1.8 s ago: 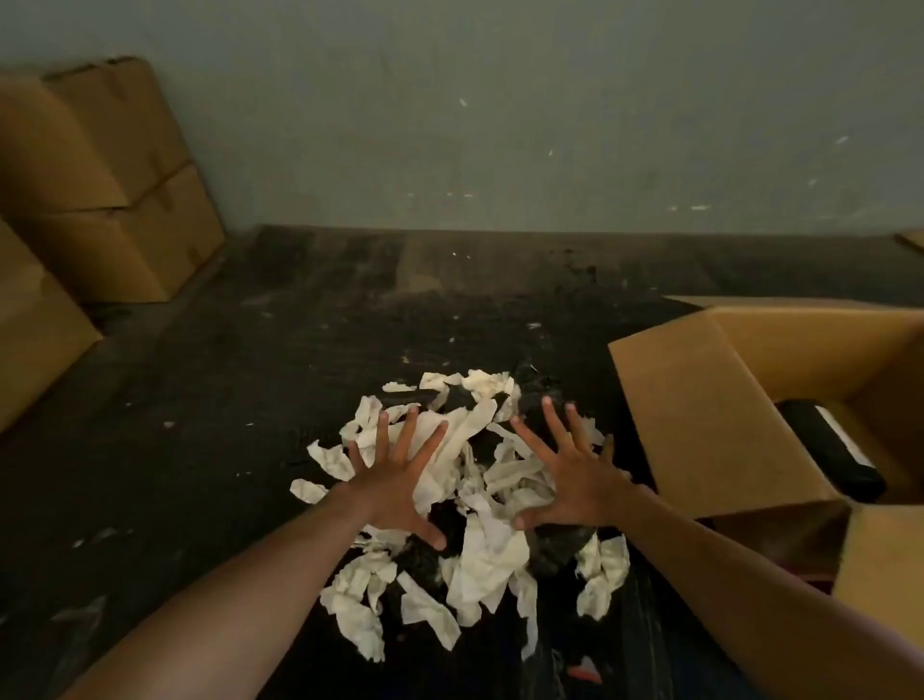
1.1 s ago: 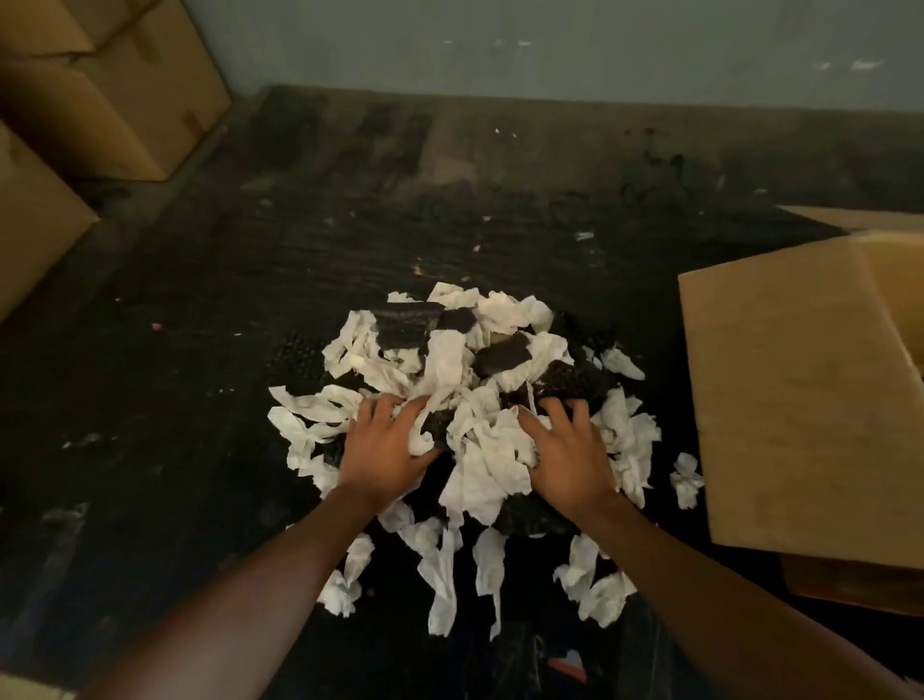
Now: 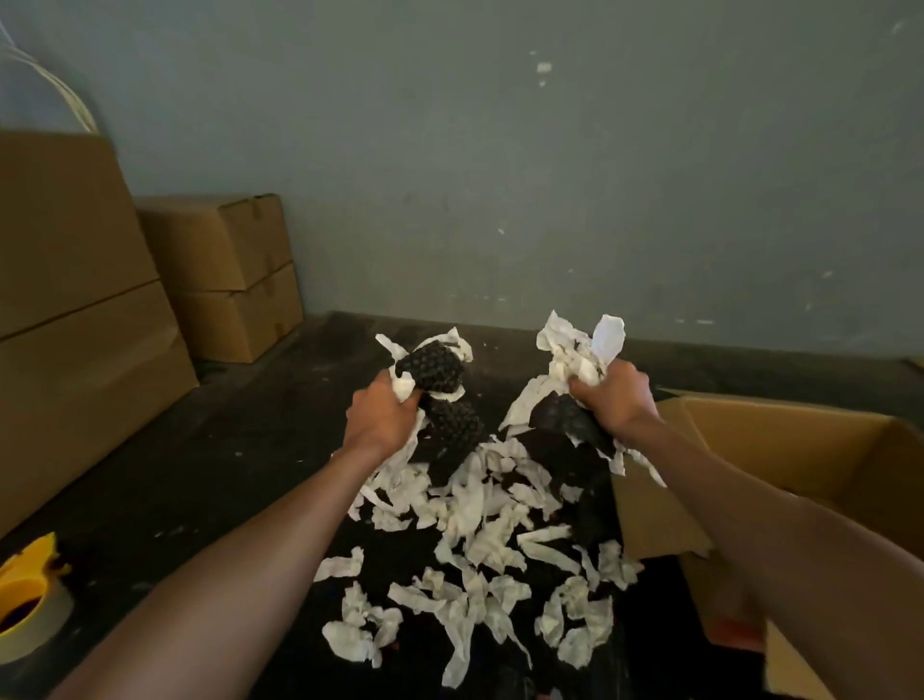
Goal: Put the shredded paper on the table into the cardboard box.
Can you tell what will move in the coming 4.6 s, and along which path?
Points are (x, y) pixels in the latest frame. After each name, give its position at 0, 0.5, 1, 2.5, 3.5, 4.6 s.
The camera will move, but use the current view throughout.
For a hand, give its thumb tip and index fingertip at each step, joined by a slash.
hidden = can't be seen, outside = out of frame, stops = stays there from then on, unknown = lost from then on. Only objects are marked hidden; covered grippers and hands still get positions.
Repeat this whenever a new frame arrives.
handful of white and black shredded paper: (430, 382) (619, 335) (843, 370) (754, 493) (756, 498) (747, 502)
handful of white and black shredded paper: (575, 375) (793, 352) outside (818, 510) (856, 515) (865, 512)
left hand: (423, 383)/(405, 375) (613, 341)/(596, 334) (854, 367)/(824, 363) (823, 517)/(771, 501) (801, 548)/(774, 553) (782, 535)/(754, 544)
right hand: (570, 377)/(593, 384) (783, 355)/(811, 366) (920, 411)/outside (818, 505)/(790, 491) (864, 497)/(839, 498) (893, 550)/(870, 553)

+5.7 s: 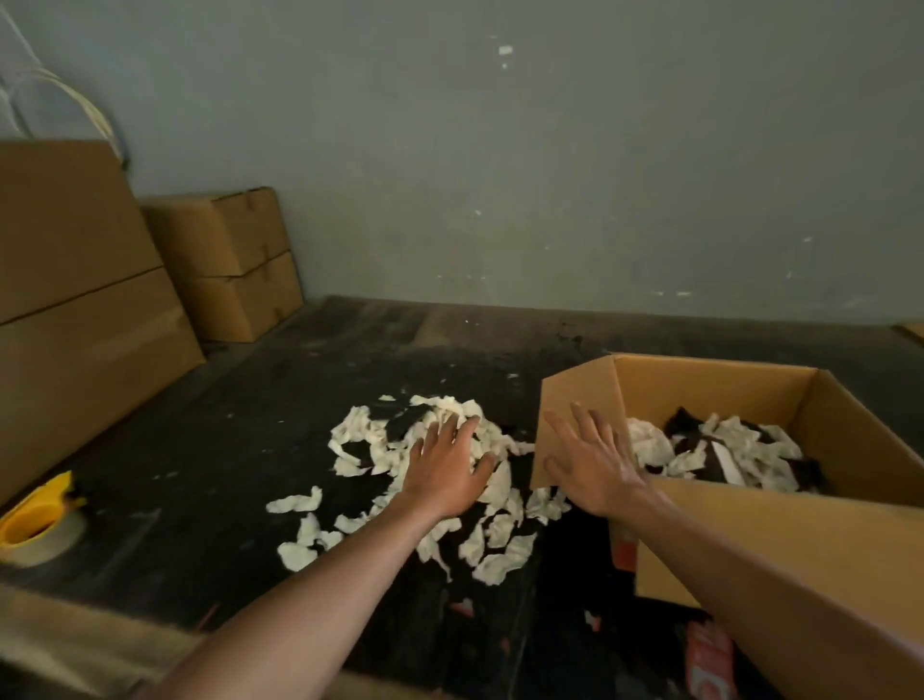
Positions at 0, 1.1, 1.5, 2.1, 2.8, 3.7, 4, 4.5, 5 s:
handful of white shredded paper: hidden hidden hidden hidden (355, 436) (369, 466) (377, 429) (358, 377) (508, 344)
handful of white shredded paper: hidden hidden hidden hidden (410, 442) (436, 487) (437, 433) (467, 374) (635, 364)
left hand: (492, 450)/(474, 412) (383, 504)/(394, 466) (320, 480)/(300, 451) (368, 406)/(353, 395) (360, 459)/(376, 406) (380, 484)/(383, 464) (370, 436)/(369, 429) (356, 385)/(353, 370) (509, 349)/(506, 346)
right hand: (544, 455)/(546, 406) (416, 496)/(427, 465) (513, 453)/(537, 449) (462, 387)/(481, 391) (404, 465)/(412, 413) (430, 494)/(441, 481) (435, 438)/(437, 442) (466, 363)/(468, 380) (631, 351)/(637, 368)

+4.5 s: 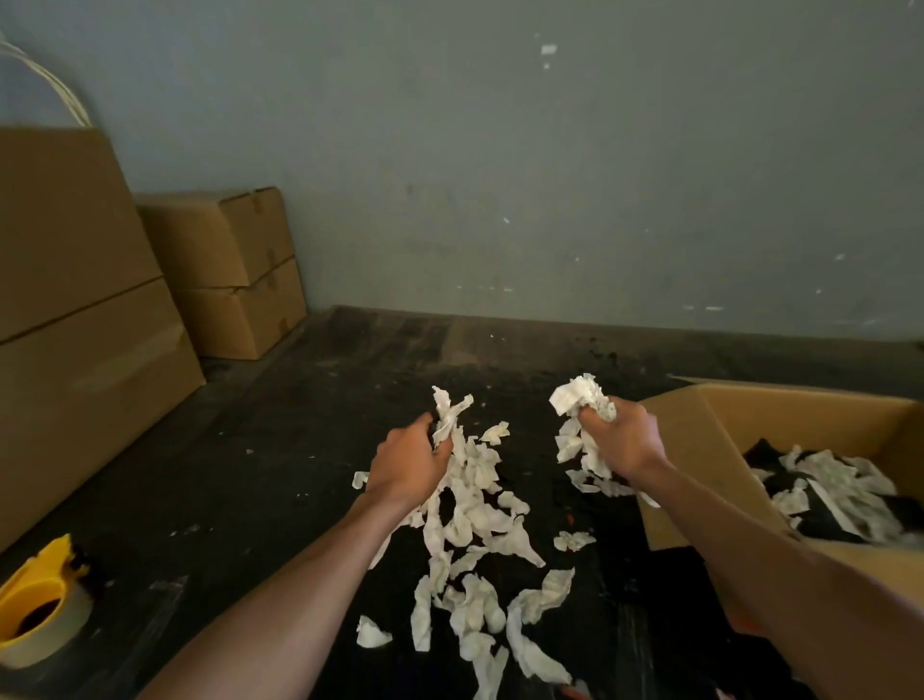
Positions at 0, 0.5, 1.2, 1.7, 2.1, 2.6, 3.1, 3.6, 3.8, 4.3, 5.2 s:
handful of white shredded paper: (448, 421) (646, 389) (822, 412) (787, 481) (785, 498) (789, 508) (776, 513) (760, 515) (778, 517) (799, 523) hidden
handful of white shredded paper: (583, 419) (810, 416) (887, 431) (866, 465) (886, 487) (884, 500) (886, 500) (852, 501) (873, 504) (899, 505) hidden
left hand: (450, 432)/(436, 412) (655, 396)/(638, 389) (892, 411)/(792, 418) (781, 458)/(772, 443) (788, 463)/(773, 458) (786, 494)/(779, 504) (776, 491)/(766, 500) (781, 485)/(749, 470) (780, 475)/(758, 471) (841, 519)/(814, 523) (542, 523)/(515, 471)
right hand: (581, 406)/(585, 426) (806, 401)/(812, 421) (887, 452)/(871, 435) (866, 451)/(854, 435) (874, 431)/(848, 438) (920, 496)/(872, 472) (889, 487)/(884, 491) (858, 483)/(821, 469) (913, 512)/(878, 502) (922, 511)/(896, 513) (574, 523)/(576, 463)

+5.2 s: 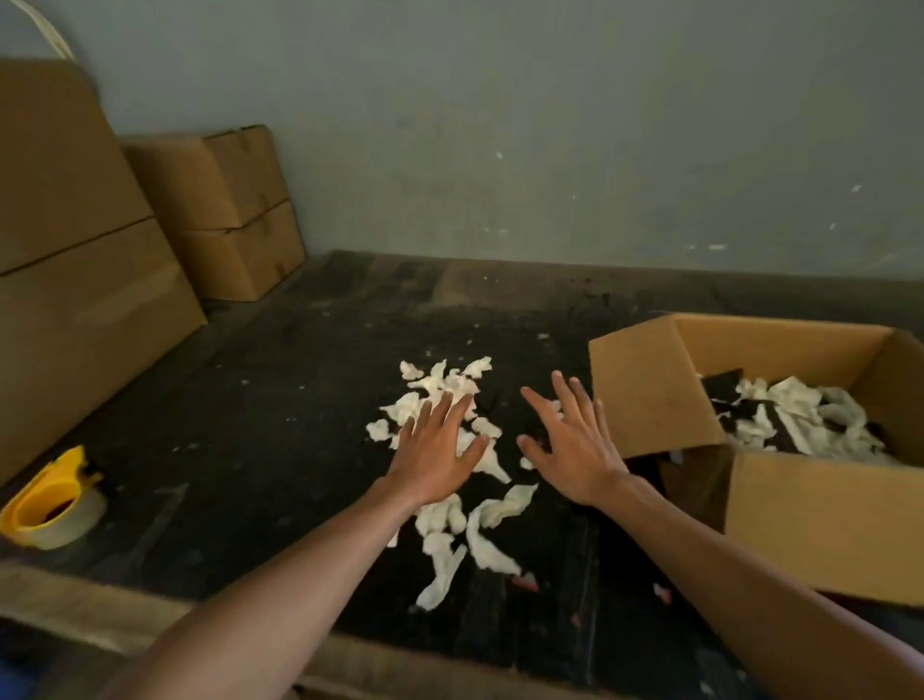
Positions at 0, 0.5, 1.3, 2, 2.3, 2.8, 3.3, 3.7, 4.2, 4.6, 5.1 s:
handful of white shredded paper: hidden hidden hidden hidden hidden (402, 432) (421, 436) (424, 446) (405, 416) (382, 398) (522, 351)
handful of white shredded paper: hidden hidden hidden hidden hidden (450, 448) (457, 446) (472, 450) (467, 408) (497, 378) (672, 348)
left hand: (488, 435)/(469, 391) (434, 605)/(396, 507) (404, 404)/(383, 375) (424, 370)/(412, 345) (428, 397)/(441, 381) (380, 473)/(409, 399) (429, 461)/(437, 421) (424, 455)/(413, 435) (409, 420)/(399, 417) (389, 402)/(378, 401) (534, 360)/(515, 360)
right hand: (518, 435)/(526, 383) (455, 589)/(476, 518) (546, 393)/(566, 391) (477, 348)/(489, 351) (451, 372)/(450, 375) (455, 496)/(469, 421) (445, 471)/(447, 436) (482, 498)/(480, 467) (465, 413)/(473, 397) (491, 387)/(500, 376) (666, 355)/(674, 365)

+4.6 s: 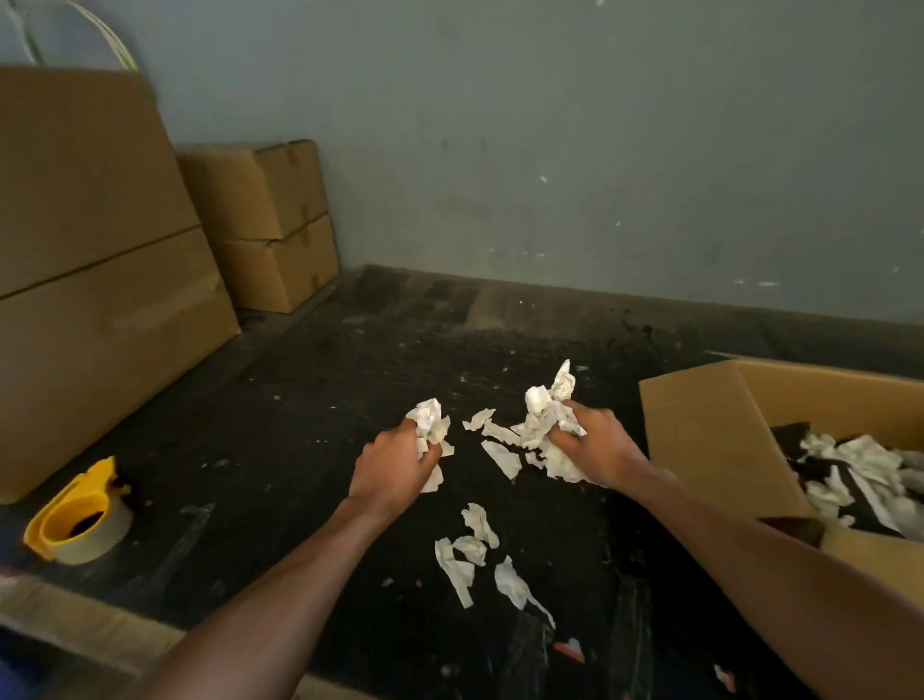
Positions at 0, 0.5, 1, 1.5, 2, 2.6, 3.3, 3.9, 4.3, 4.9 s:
handful of white shredded paper: (429, 433) (595, 399) (854, 382) (834, 447) (849, 464) (832, 482) (806, 503) (840, 512) (832, 507) hidden
handful of white shredded paper: (552, 419) (763, 406) outside outside (919, 471) (871, 466) (876, 465) outside (918, 507) hidden
left hand: (438, 438)/(424, 435) (610, 410)/(584, 407) (871, 390)/(840, 399) outside/(797, 427) (850, 473)/(831, 475) (904, 477)/(825, 440) (847, 472)/(801, 445) (834, 506)/(823, 517) (847, 547)/(815, 540) (876, 400)/(828, 370)
right hand: (546, 429)/(552, 415) (757, 414)/(764, 425) outside outside/(908, 401) outside/(899, 446) (905, 461)/(885, 428) (883, 445)/(853, 415) outside/(917, 510) outside/(919, 519) (898, 428)/(888, 380)

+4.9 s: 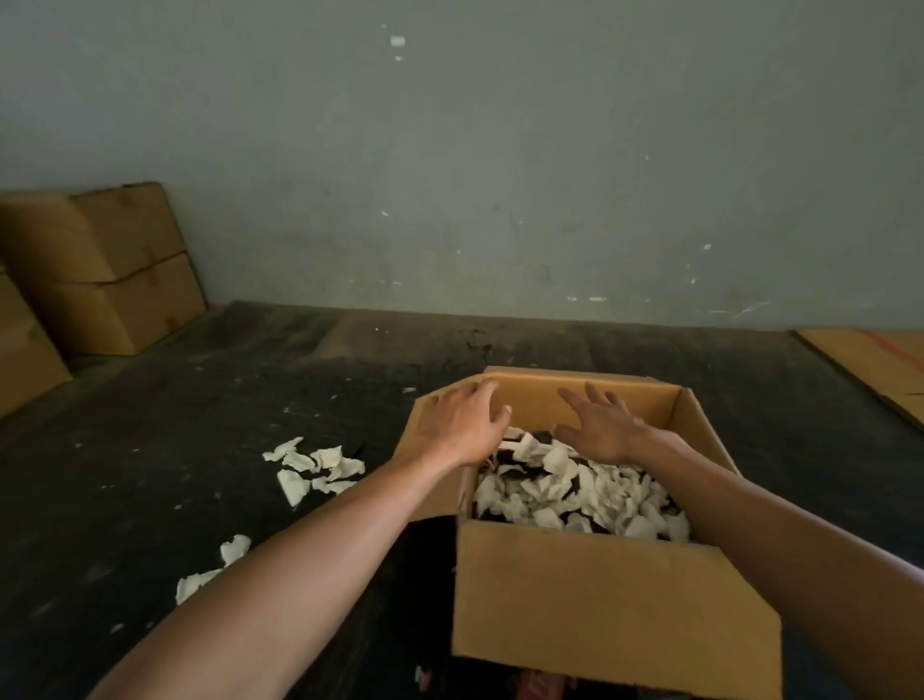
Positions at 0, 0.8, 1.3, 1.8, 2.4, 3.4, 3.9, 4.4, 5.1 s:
small wad of white paper scraps: (212, 567) (212, 567) (228, 571) (262, 534) (266, 558) (185, 547) (175, 501) (286, 456) (485, 428)
small bunch of white paper strips: (313, 469) (313, 469) (313, 469) (295, 461) (309, 468) (308, 498) (315, 517) (445, 480) (632, 455)
left hand: (509, 403)/(496, 379) outside/(165, 616) (256, 624)/(229, 533) (266, 556)/(288, 522) (260, 555)/(277, 544) (176, 541)/(190, 531) (172, 481)/(175, 511) (285, 447)/(271, 481) (500, 424)/(500, 427)
right hand: (548, 426)/(559, 383) outside/(266, 630) (286, 571)/(279, 567) (268, 491)/(285, 438) (289, 480)/(294, 468) (298, 503)/(312, 482) (288, 515)/(320, 510) (409, 493)/(443, 500) (620, 468)/(633, 468)

